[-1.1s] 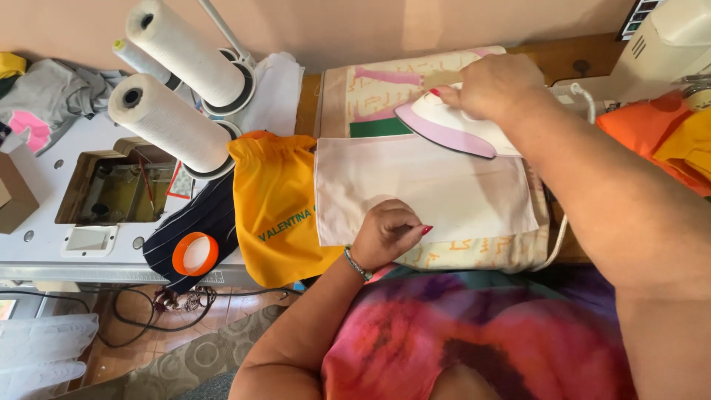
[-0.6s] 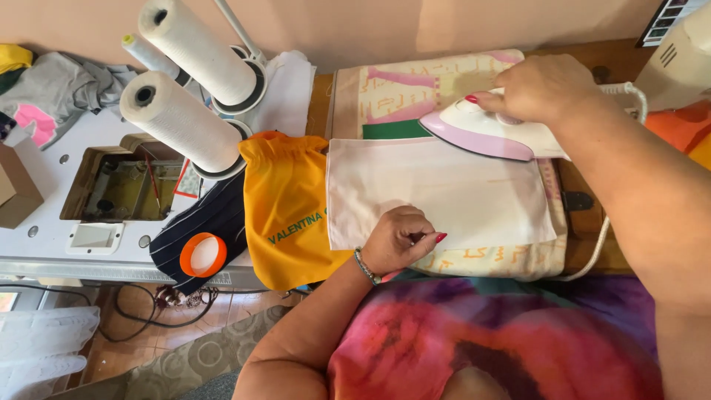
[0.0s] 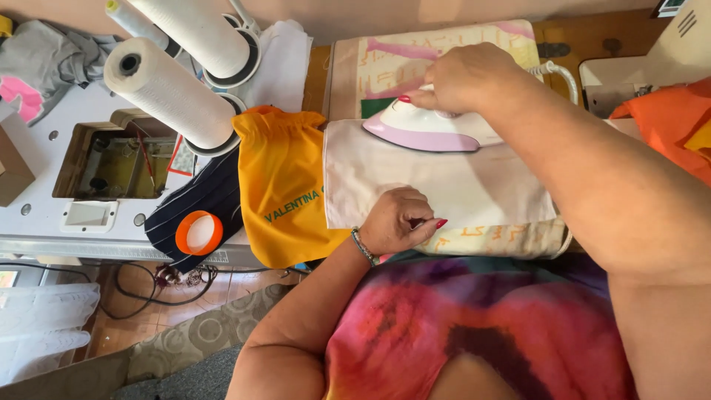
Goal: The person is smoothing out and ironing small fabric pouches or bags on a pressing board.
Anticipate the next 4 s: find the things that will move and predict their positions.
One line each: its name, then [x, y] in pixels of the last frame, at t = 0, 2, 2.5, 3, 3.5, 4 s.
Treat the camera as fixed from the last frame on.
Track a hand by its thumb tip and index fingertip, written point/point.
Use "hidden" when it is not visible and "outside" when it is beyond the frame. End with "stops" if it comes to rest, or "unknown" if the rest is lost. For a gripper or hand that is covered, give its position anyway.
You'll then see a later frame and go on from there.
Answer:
white and lilac iron: [439, 124] hidden [652, 239] [587, 175] [509, 168] [553, 185]
white pressing cloth: [439, 178] [478, 194] [488, 228] [473, 270] [423, 239] [423, 238]
left hand: [443, 220]/[417, 231] [454, 257]/[465, 249] [464, 303]/[481, 304] [375, 279]/[385, 288] [371, 175]/[356, 178] [387, 157]/[364, 169]

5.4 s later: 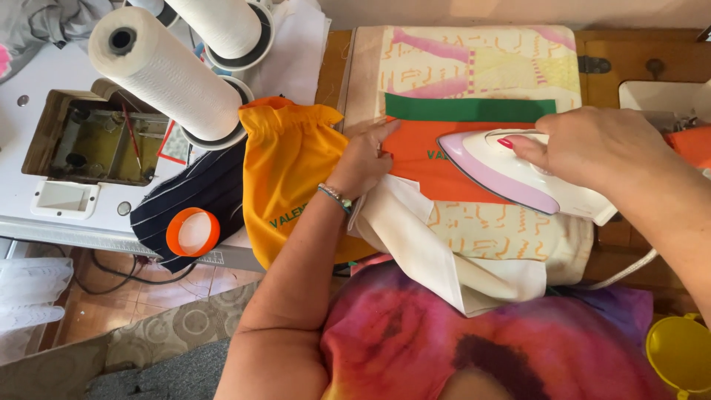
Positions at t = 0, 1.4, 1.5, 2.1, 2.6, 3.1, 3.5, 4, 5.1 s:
white and lilac iron: [524, 172] [484, 204] [501, 207] [553, 169] [496, 160] [474, 158] [470, 159] [468, 156] [496, 206]
left hand: [384, 157]/[399, 123] [384, 179]/[380, 131] [385, 179]/[381, 133] [392, 141]/[388, 102] [386, 140]/[387, 101] stops
right hand: [513, 142]/[542, 144] [474, 191]/[514, 188] [488, 191]/[524, 188] [542, 135]/[569, 144] [485, 132]/[525, 140] [457, 133]/[497, 136] [450, 132]/[492, 133] [452, 133]/[494, 135] [490, 201]/[527, 195]

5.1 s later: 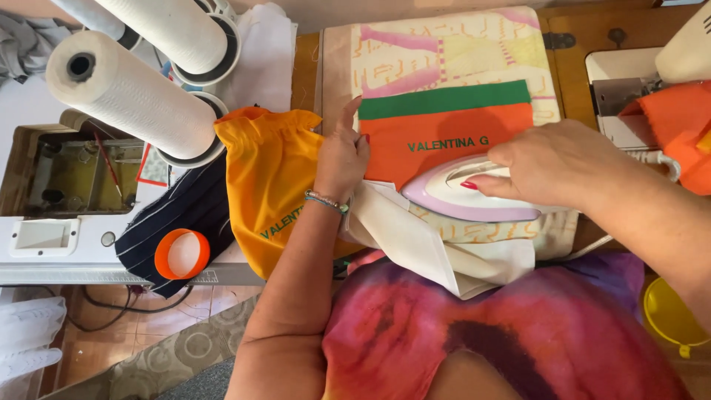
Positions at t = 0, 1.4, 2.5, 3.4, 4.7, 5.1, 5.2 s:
white and lilac iron: [480, 191] [452, 110] [462, 215] hidden hidden hidden [701, 195]
white pressing cloth: [435, 247] [435, 247] [460, 279] [465, 242] stops
orange and green VALENTINA G fabric panel: [447, 136] [447, 136] [447, 136] [447, 136] [467, 151] [486, 167] [483, 181]
left hand: [360, 140]/[356, 99] [414, 212]/[411, 187] [440, 293]/[425, 269] [410, 206]/[404, 188] [466, 115]/[472, 115] [500, 207]/[498, 217] [505, 232]/[506, 236]
right hand: [473, 187]/[509, 176] [420, 89]/[453, 79] [440, 197]/[467, 187] unknown

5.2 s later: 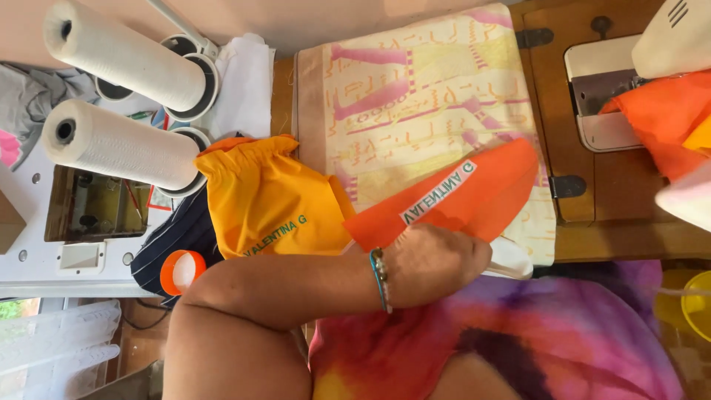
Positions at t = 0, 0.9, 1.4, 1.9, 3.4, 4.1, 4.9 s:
white and lilac iron: [689, 200] [519, 52] [536, 17] stops
orange and green VALENTINA G fabric panel: [444, 198] [444, 239] [446, 244] [448, 241] [442, 191] [443, 173] [346, 79]
left hand: [466, 249]/[469, 252] [452, 291]/[446, 295] [417, 201]/[424, 158] [363, 231]/[377, 187] [362, 195]/[335, 216] [419, 160]/[415, 79] [317, 31]/[304, 48]
right hand: [691, 118]/[672, 122] [563, 58]/[582, 45] [454, 203]/[441, 161] [538, 194]/[516, 180] [536, 173]/[542, 141] [515, 132]/[524, 124] [541, 183]/[539, 163]

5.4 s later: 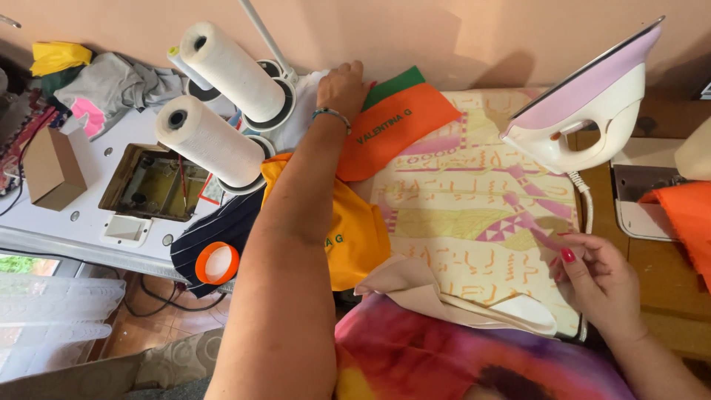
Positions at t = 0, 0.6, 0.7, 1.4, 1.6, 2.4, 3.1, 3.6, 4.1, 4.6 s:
white pressing cloth: [444, 300] [444, 300] [444, 300] [475, 312] [476, 316] [452, 308] [448, 304] stops
orange and green VALENTINA G fabric panel: [391, 124] [378, 122] [375, 122] [379, 129] stops
left hand: [370, 85]/[358, 77] [431, 162]/[434, 133] [438, 150]/[430, 116] [459, 297]/[468, 268] [467, 303]/[465, 285] [460, 292]/[450, 293] [451, 292]/[444, 289] [451, 291]/[446, 291] [452, 291]/[447, 289] [461, 287]/[451, 288]
right hand: [566, 254]/[561, 242] [557, 252]/[551, 243] [558, 251]/[551, 242] [547, 263]/[541, 254] [559, 284]/[550, 273] outside outside outside outside outside

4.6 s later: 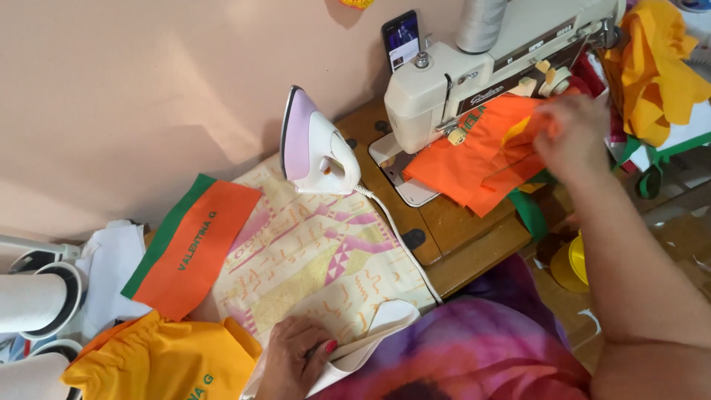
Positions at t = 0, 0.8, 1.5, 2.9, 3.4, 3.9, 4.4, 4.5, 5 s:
white pressing cloth: [358, 347] [359, 348] [366, 344] [366, 344] [366, 344] [355, 359] [362, 358] [362, 353] [372, 378]
orange and green SHEILA fabric panel: [469, 147] [480, 149] [395, 233] [313, 263] [307, 267] stops
left hand: [336, 340]/[332, 345] [334, 347]/[332, 348] [325, 312]/[378, 289] [246, 265]/[227, 251] [314, 332]/[302, 287] [314, 367]/[302, 354] outside/[330, 384] outside/[334, 397] outside
right hand: [545, 129]/[538, 109] [529, 113]/[522, 103] [401, 162]/[406, 159] [333, 229]/[322, 225] [342, 306]/[314, 254] [363, 376]/[342, 357] [387, 380]/[366, 372] [391, 367]/[376, 366] [393, 391]/[370, 381]

